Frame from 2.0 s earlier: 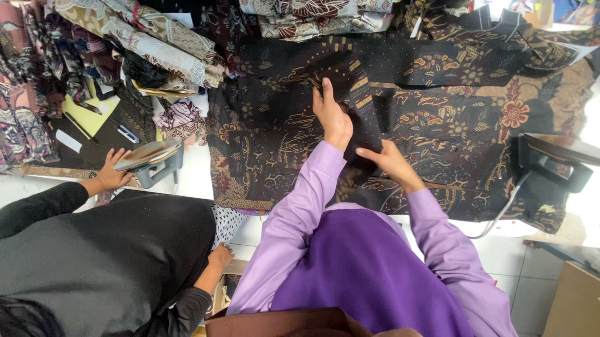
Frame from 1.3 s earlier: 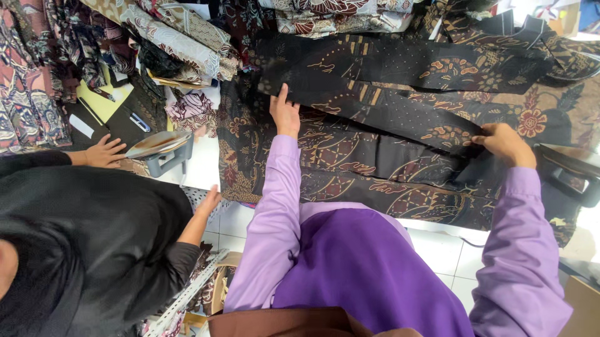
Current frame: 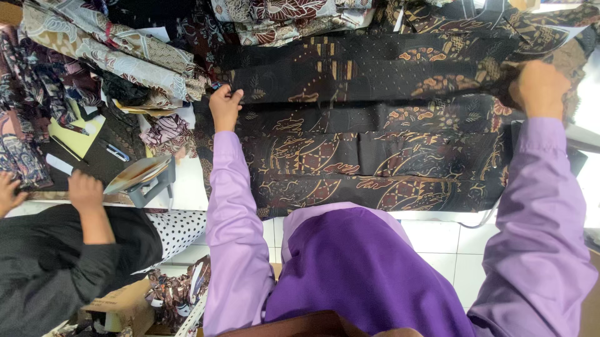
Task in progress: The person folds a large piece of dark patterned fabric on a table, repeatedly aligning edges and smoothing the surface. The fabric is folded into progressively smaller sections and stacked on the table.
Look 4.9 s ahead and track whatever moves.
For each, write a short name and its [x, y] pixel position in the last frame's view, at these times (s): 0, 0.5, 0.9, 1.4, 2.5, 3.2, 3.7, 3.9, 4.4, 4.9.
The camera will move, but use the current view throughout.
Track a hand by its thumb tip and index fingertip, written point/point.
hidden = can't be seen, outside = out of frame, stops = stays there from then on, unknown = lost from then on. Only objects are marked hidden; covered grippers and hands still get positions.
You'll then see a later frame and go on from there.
dark dotted batik strip: [375, 77] [380, 61] [373, 53] [371, 50] [371, 50] [371, 50] hidden hidden hidden hidden
dark dotted batik strip: [366, 118] [366, 118] [366, 118] [366, 118] [349, 106] [361, 84] [362, 50] [365, 51] [373, 46] [373, 46]
left hand: [241, 91]/[238, 93] [248, 86]/[245, 86] [237, 70]/[229, 75] [268, 68]/[264, 65] [277, 136]/[284, 128] [236, 83]/[229, 77] [234, 56]/[224, 43] [234, 55]/[220, 36] [352, 105]/[354, 91] [387, 104]/[382, 96]
right hand: [516, 84]/[523, 78] [517, 68]/[519, 59] [513, 52]/[513, 42] [505, 48]/[503, 34] [392, 125]/[393, 110] [482, 75]/[489, 66] [504, 34]/[499, 24] [481, 50]/[477, 37] [380, 144]/[378, 134] [377, 147]/[374, 133]

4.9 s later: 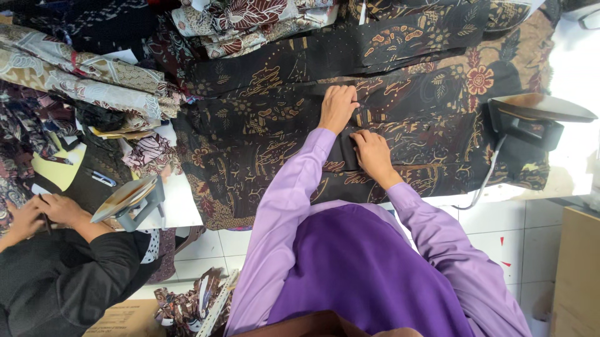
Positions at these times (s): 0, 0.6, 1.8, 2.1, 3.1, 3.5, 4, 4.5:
dark dotted batik strip: [332, 103] [334, 106] [281, 118] [309, 85] [323, 62] [329, 56] stops
left hand: [359, 105]/[353, 99] [360, 105]/[360, 99] [188, 89]/[176, 78] [180, 83]/[170, 78] [199, 84]/[187, 78] [289, 118]/[288, 110] [319, 113]/[318, 95] [319, 122]/[315, 104]
right hand: [356, 148]/[351, 135] [355, 151]/[353, 138] [363, 148]/[361, 141] [418, 92]/[421, 84] [459, 29]/[458, 19] [398, 88]/[401, 81] [378, 116]/[380, 97] [374, 112]/[364, 90]

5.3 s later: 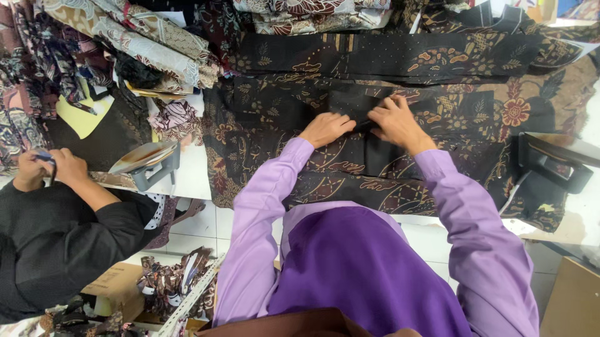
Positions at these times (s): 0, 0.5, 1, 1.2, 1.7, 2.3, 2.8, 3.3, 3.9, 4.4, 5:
dark dotted batik strip: [366, 105] [361, 95] [359, 45] [380, 37] [380, 37] [380, 37] [380, 37] hidden hidden hidden hidden
dark dotted batik strip: hidden [354, 104] [354, 104] [354, 104] [354, 104] [371, 93] [351, 88] [358, 69] [371, 43] [378, 38] [378, 38]
dark dotted batik strip: hidden hidden hidden hidden hidden hidden hidden [351, 96] [351, 96] [351, 96] [368, 88]
left hand: [345, 129]/[351, 123] [257, 101]/[257, 92] [233, 41]/[234, 20] [289, 56]/[293, 54] [332, 97]/[342, 78] [394, 120]/[386, 115] [299, 56]/[322, 46] [236, 52]/[229, 44] [245, 43]/[222, 36] [335, 95]/[335, 78] [336, 97]/[338, 90]
right hand: [375, 132]/[369, 116] [471, 102]/[477, 86] [501, 51]/[511, 25] [456, 72]/[459, 59] [428, 101]/[418, 84] [406, 158]/[404, 152] [362, 148]/[359, 142] [463, 104]/[468, 95] [511, 46]/[521, 28] [398, 106]/[402, 93] [391, 117]/[396, 110]

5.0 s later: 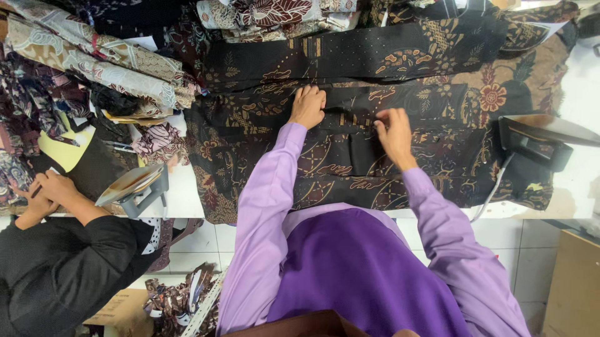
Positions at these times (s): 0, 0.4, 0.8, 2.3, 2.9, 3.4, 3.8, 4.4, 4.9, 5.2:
dark dotted batik strip: [345, 105] [352, 136] [320, 143] [344, 73] [352, 87] stops
left hand: [320, 110]/[322, 103] [348, 122]/[352, 121] [293, 106]/[300, 89] [231, 93]/[200, 76] [277, 239]/[272, 236] [293, 274]/[286, 270] [291, 270]/[284, 265] [279, 288]/[271, 282] outside [235, 229]/[225, 225]
right hand: [377, 123]/[380, 116] [327, 155]/[329, 137] [342, 169]/[332, 172] [456, 65]/[468, 50] [376, 186]/[380, 174] [409, 226]/[414, 216] [422, 242]/[427, 233] [403, 195]/[396, 189] [396, 201]/[393, 190] [394, 219]/[392, 208]

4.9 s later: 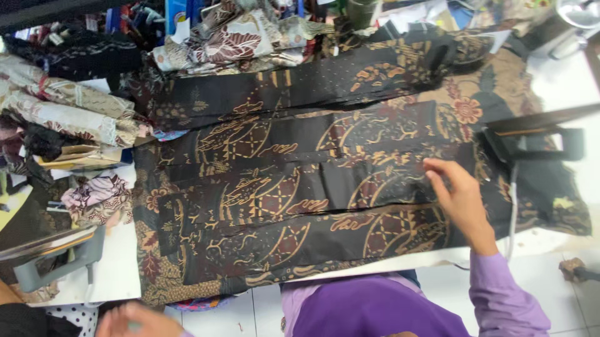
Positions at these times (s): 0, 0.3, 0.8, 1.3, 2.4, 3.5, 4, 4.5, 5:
dark batik strip with maroon lattice motifs: [305, 136] [305, 136] [305, 136] [339, 119] [353, 179] [375, 201] [367, 164] [375, 159] [390, 160]
left hand: [142, 313]/[117, 316] [257, 155]/[252, 142] [369, 127]/[369, 103] [418, 130]/[415, 123] [489, 184]/[477, 181] [312, 95]/[312, 89] [261, 109]/[256, 102] stops
right hand: [430, 172]/[429, 160] [422, 202]/[422, 188] [421, 212]/[421, 200] [428, 223]/[430, 212] [393, 174]/[393, 181] [463, 224]/[451, 204] [463, 183]/[473, 179] [469, 187]/[483, 184] [481, 187]/[496, 187]

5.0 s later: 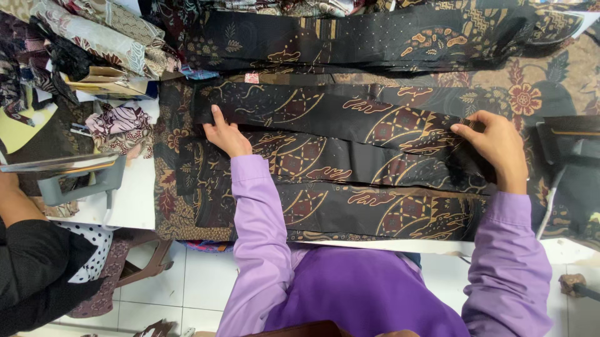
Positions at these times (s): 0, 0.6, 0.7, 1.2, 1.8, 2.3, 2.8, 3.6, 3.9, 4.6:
dark batik strip with maroon lattice motifs: [342, 114] [345, 97] [343, 98] [346, 96] [338, 151] [342, 156] [340, 156] [343, 157] [341, 155] [349, 154]
left hand: [214, 107]/[211, 104] [193, 103]/[195, 112] [193, 104]/[190, 102] [170, 104]/[168, 103] [207, 151]/[184, 134] [213, 159]/[201, 144] [205, 159]/[196, 148] [211, 165]/[206, 152] [213, 160]/[205, 150] [274, 108]/[272, 91]
right hand: [454, 127]/[469, 123] [490, 103]/[506, 102] [490, 105]/[505, 104] [504, 97]/[515, 92] [473, 144]/[486, 147] [469, 149]/[490, 150] [476, 150]/[495, 151] [473, 149]/[497, 145] [467, 146]/[485, 140] [456, 110]/[463, 98]

